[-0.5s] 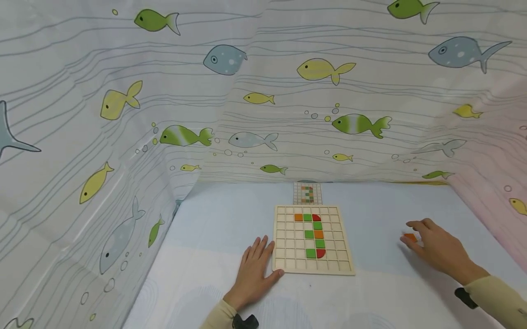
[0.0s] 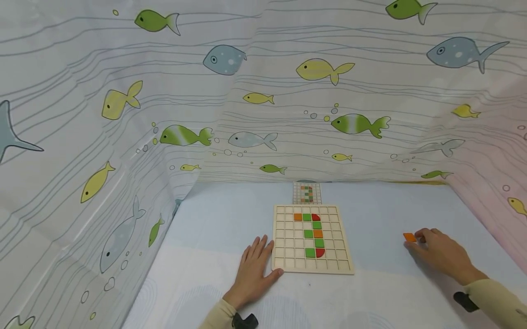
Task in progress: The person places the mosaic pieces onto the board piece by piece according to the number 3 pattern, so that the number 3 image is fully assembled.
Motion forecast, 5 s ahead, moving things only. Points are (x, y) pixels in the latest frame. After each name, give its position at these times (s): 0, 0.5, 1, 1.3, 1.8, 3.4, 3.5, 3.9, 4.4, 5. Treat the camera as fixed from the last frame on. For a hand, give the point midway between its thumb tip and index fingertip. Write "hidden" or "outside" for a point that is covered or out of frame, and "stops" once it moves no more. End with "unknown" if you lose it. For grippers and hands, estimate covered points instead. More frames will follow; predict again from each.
orange square mosaic tile: (409, 237) (409, 236) (409, 236) (408, 237) (409, 236) (375, 226) (367, 227) (348, 228) (332, 228) (312, 237)
right hand: (410, 242) (407, 237) (407, 238) (408, 238) (409, 238) (374, 230) (366, 230) (346, 231) (329, 232) (309, 239)

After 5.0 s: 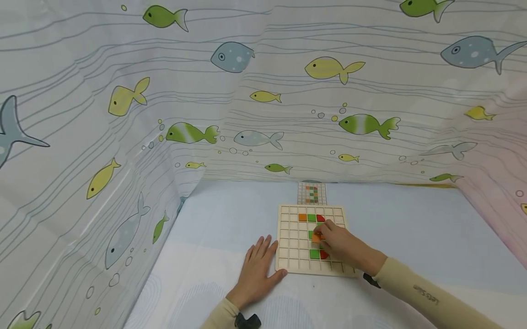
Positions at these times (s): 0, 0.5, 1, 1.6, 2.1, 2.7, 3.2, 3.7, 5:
orange square mosaic tile: (317, 239) (307, 246) (303, 251) (303, 252) (303, 253) (303, 253) (303, 254) (304, 253) hidden
right hand: (314, 241) (304, 248) (300, 252) stops

